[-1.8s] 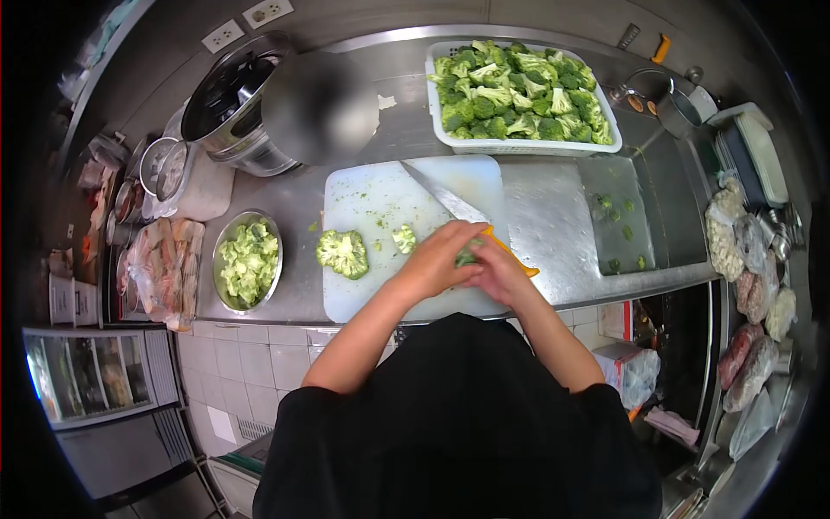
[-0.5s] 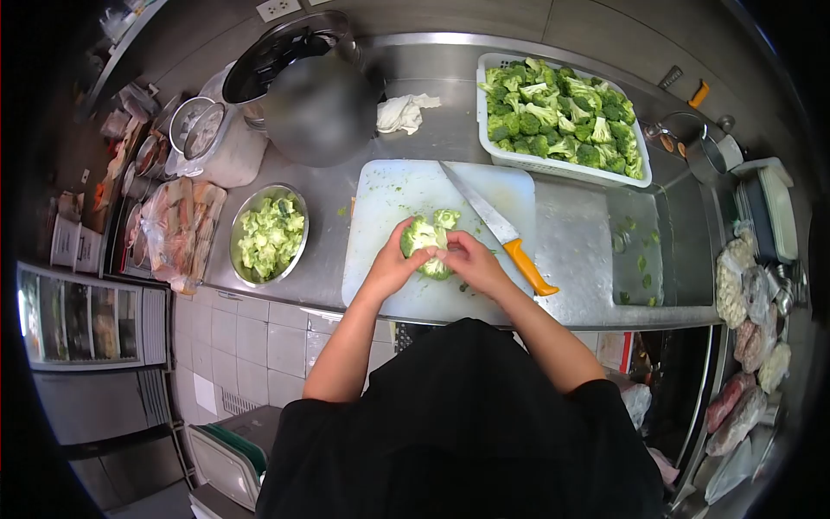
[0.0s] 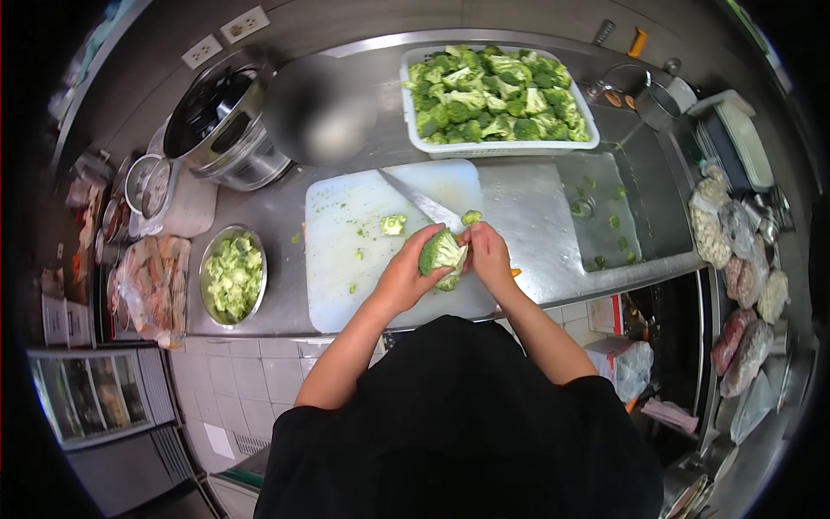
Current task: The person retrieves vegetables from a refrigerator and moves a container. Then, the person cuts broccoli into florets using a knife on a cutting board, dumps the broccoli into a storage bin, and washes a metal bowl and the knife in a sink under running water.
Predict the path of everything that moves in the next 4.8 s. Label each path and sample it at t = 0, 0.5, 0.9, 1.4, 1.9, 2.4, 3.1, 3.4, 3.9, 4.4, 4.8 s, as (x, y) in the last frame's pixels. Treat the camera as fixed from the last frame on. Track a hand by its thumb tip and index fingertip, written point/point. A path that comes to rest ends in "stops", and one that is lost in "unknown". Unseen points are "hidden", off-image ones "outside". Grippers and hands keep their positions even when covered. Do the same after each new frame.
knife with orange handle: (441, 214) (441, 214) (441, 214) (441, 214) (441, 214) (441, 214) (445, 228) (438, 236) (383, 261) (388, 253) (374, 260)
large broccoli chunk: (442, 256) (489, 237) (492, 248) (505, 254) (488, 251) (452, 272) (382, 261) (369, 271) (368, 269) (361, 276) (358, 280)
left hand: (446, 266)/(436, 224) (478, 241)/(476, 213) (484, 238)/(478, 217) (495, 242)/(494, 225) (469, 232)/(482, 218) (437, 236)/(460, 237) (382, 263)/(366, 253) (374, 271)/(363, 258) (378, 266)/(366, 254) (362, 286)/(349, 275) (362, 288)/(351, 271)
right hand: (475, 223)/(465, 237) (501, 242)/(504, 227) (493, 243)/(496, 238) (506, 244)/(502, 255) (621, 212)/(591, 197) (471, 274)/(466, 246) (469, 260)/(462, 230) (453, 271)/(455, 243) (422, 296)/(416, 270) (415, 285)/(415, 263) (404, 292)/(407, 273)

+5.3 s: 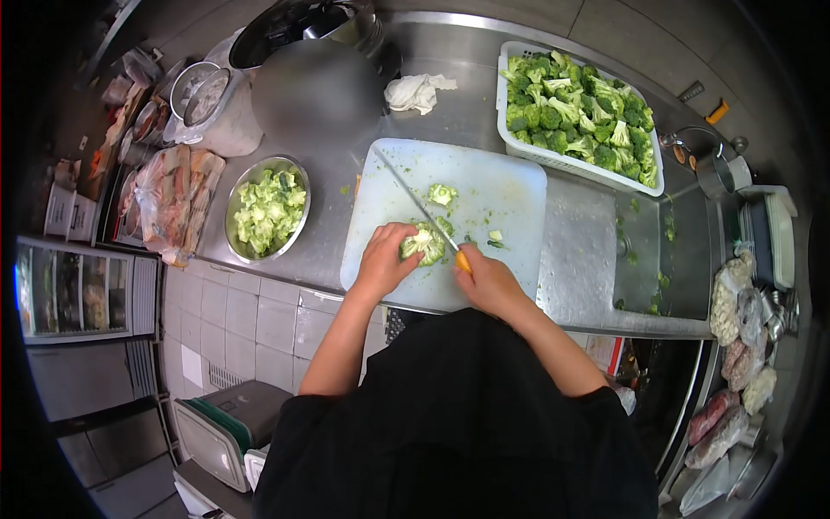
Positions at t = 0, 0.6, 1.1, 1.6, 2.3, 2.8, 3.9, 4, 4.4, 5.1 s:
knife with orange handle: (437, 227) (521, 233) (524, 226) (527, 229) (535, 226) (542, 243) (439, 249) (432, 242) (485, 220) (514, 217)
large broccoli chunk: (425, 243) (442, 231) (442, 231) (442, 231) (442, 231) (442, 231) (425, 243) (422, 244) (422, 247) (472, 250)
broccoli floret: (444, 228) (450, 223) (511, 229) (525, 230) (522, 227) (587, 201) hidden hidden hidden hidden
left hand: (420, 251)/(413, 231) (445, 218)/(447, 210) (500, 231)/(496, 222) (516, 232)/(513, 226) (524, 233)/(523, 217) (584, 210)/(575, 186) (429, 251)/(418, 229) (425, 252)/(415, 230) (415, 256)/(416, 229) (483, 264)/(475, 228)
right hand: (460, 268)/(463, 248) (529, 273)/(534, 260) (530, 267)/(536, 255) (536, 269)/(542, 258) (544, 268)/(550, 255) (547, 285)/(554, 263) (472, 287)/(470, 261) (461, 277)/(460, 252) (495, 257)/(499, 234) (487, 248)/(489, 240)

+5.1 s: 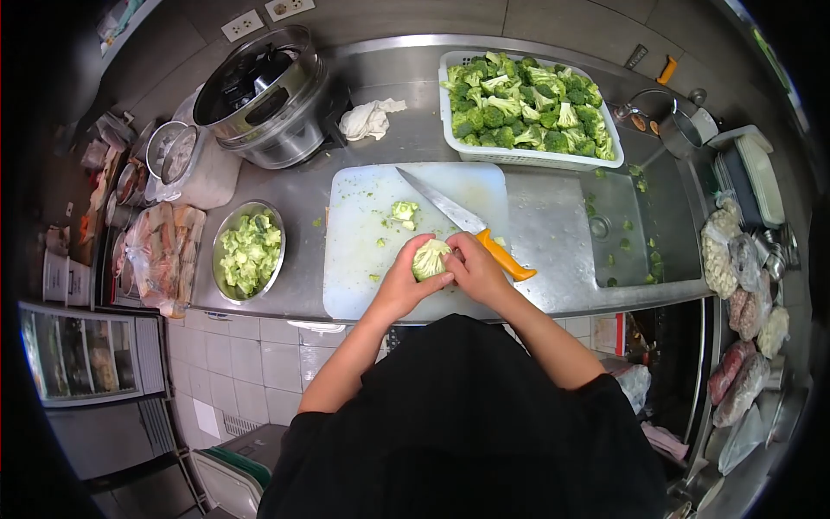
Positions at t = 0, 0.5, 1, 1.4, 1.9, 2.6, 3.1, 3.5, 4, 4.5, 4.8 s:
knife with orange handle: (467, 222) (467, 222) (467, 222) (467, 222) (459, 225) (391, 261) (406, 264) (394, 270) (398, 273) (463, 233) (456, 227)
large broccoli chunk: (431, 259) (431, 269) (437, 290) (430, 265) (391, 264) (391, 266) (385, 279) (388, 276) (390, 275) (413, 258) (428, 247)
broccoli floret: hidden (469, 265) (474, 306) (591, 240) hidden hidden hidden hidden hidden hidden hidden
broccoli floret: hidden hidden hidden hidden hidden hidden (399, 246) (399, 246) (399, 246) (407, 238) (453, 230)
left hand: (443, 271)/(433, 239) (421, 270)/(443, 247) (428, 279)/(458, 273) (427, 260)/(432, 241) (388, 271)/(380, 261) (388, 273)/(382, 262) (386, 282)/(377, 272) (393, 281)/(380, 272) (391, 284)/(379, 276) (418, 261)/(409, 240) (439, 251)/(436, 229)
right hand: (446, 256)/(448, 248) (458, 267)/(459, 262) (469, 288)/(467, 287) (604, 243)/(617, 231) (491, 263)/(483, 231) (419, 292)/(420, 275) (430, 294)/(432, 280) (419, 300)/(419, 284) (419, 295)/(420, 282) (475, 268)/(476, 247) (479, 250)/(477, 232)

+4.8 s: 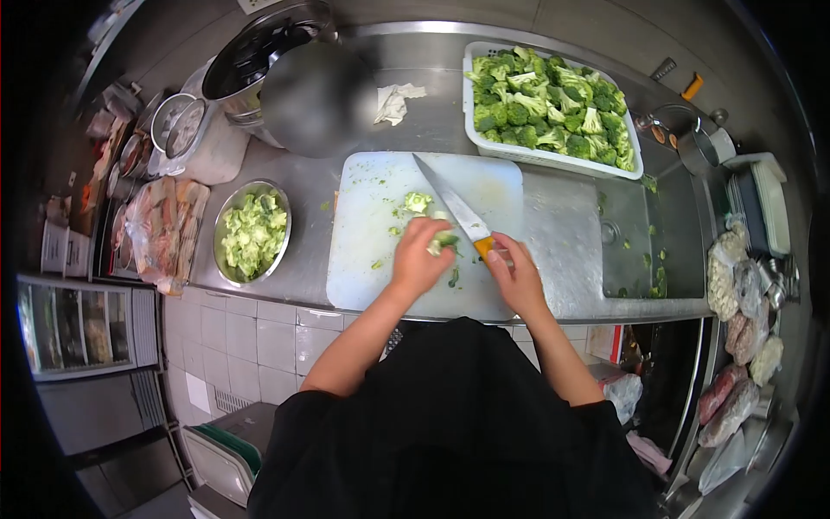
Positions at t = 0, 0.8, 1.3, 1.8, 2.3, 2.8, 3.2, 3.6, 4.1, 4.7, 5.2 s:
round metal bowl: (252, 232) (252, 232) (252, 232) (252, 232) (250, 245) (270, 268) (272, 251) stops
small broccoli stem piece: (416, 202) (427, 195) (424, 226) (362, 248) hidden hidden hidden hidden hidden hidden hidden
pile of broccoli trimmings: (253, 234) (253, 234) (253, 234) (253, 234) (250, 247) (268, 271) (272, 253) stops
broccoli floret: (466, 225) (580, 218) (603, 224) hidden hidden hidden hidden hidden hidden hidden hidden
left hand: (453, 247)/(452, 225) (431, 208)/(429, 181) (425, 217)/(426, 212) (345, 242)/(357, 236) (211, 250)/(197, 244) (253, 311)/(258, 303) (365, 360)/(367, 365) (352, 317)/(351, 313) (398, 320)/(393, 321) (463, 390)/(452, 387) (436, 417)/(429, 416)
right hand: (495, 251)/(494, 232) (602, 248)/(617, 240) (595, 218)/(609, 203) (446, 254)/(449, 249) (375, 289)/(378, 282) (342, 334)/(343, 329) (408, 352)/(405, 347) (521, 383)/(520, 389) (517, 386)/(516, 388) (564, 424)/(562, 423) (549, 414)/(546, 413)

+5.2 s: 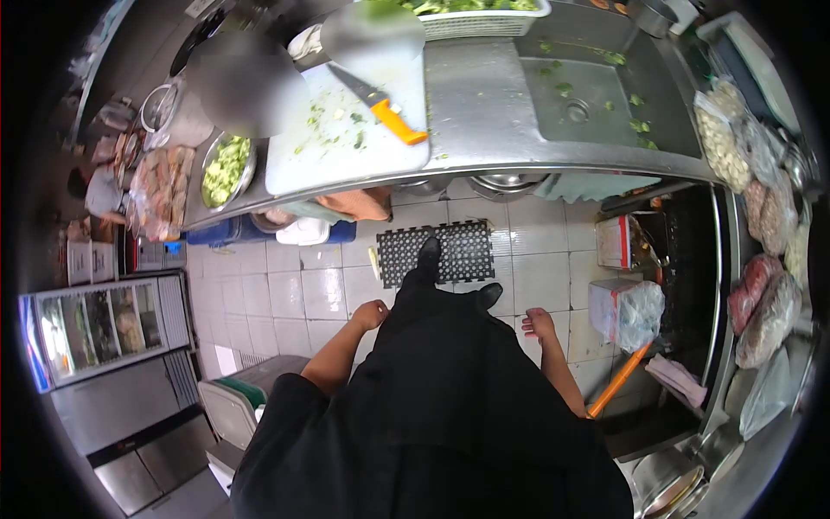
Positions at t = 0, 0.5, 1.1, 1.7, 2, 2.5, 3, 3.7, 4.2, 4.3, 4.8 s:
round metal bowl: (228, 169) (228, 169) (238, 181) (258, 336) (291, 421) (301, 459) (288, 450) (228, 458) (222, 455) (225, 455) (254, 473)
gray bin lid: (227, 413) (227, 413) (227, 413) (227, 413) (227, 413) (244, 442) (246, 428) (212, 413) (211, 414) (212, 414) (222, 423)
pile of broccoli trimmings: (227, 169) (227, 169) (242, 181) (273, 324) (308, 406) (325, 443) (315, 433) (279, 417) (261, 408) stops
left hand: (387, 307)/(384, 309) (367, 305)/(365, 309) (221, 214)/(227, 217) (261, 382)/(262, 377) (307, 447)/(307, 445) (312, 475)/(313, 475) (279, 463)/(284, 464) (233, 462)/(232, 463) (223, 458)/(223, 457) (225, 459)/(224, 459) (259, 481)/(262, 483)
right hand: (528, 309)/(526, 310) (514, 286)/(515, 288) (310, 239)/(311, 240) (284, 305)/(289, 306) (275, 379)/(280, 377) (253, 442)/(253, 442) (247, 454)/(247, 453) (194, 425)/(193, 421) (194, 425)/(193, 422) (194, 426)/(194, 422) (208, 442)/(206, 438)

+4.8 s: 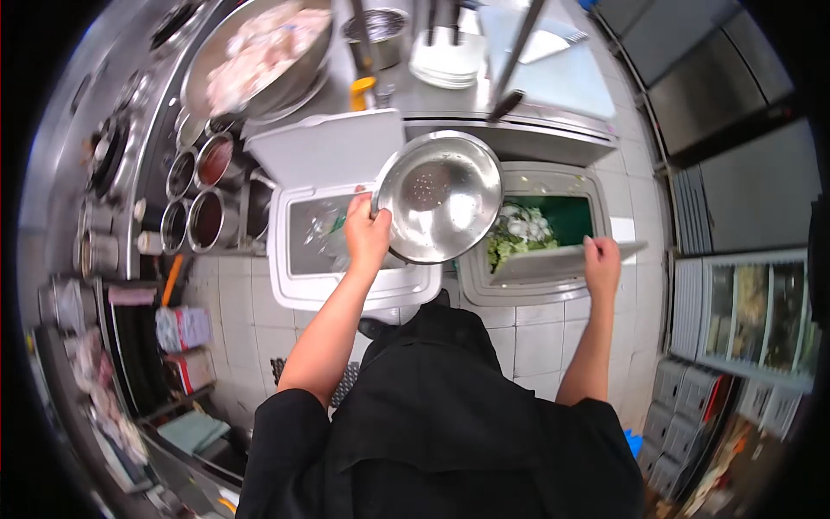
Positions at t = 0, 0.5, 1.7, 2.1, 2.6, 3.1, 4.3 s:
round metal bowl: (437, 196) (288, 353) outside outside stops
gray bin lid: (560, 262) (603, 263) hidden hidden hidden hidden hidden
left hand: (384, 208)/(382, 201) (272, 396)/(272, 391) outside outside (193, 509)/(199, 510) (227, 508)/(238, 513) (220, 461)/(226, 456)
right hand: (589, 238)/(593, 245) (482, 304)/(489, 304) (165, 441)/(167, 439) (174, 459)/(176, 458) (182, 486)/(182, 487) (210, 494)/(207, 493) (218, 466)/(218, 459)

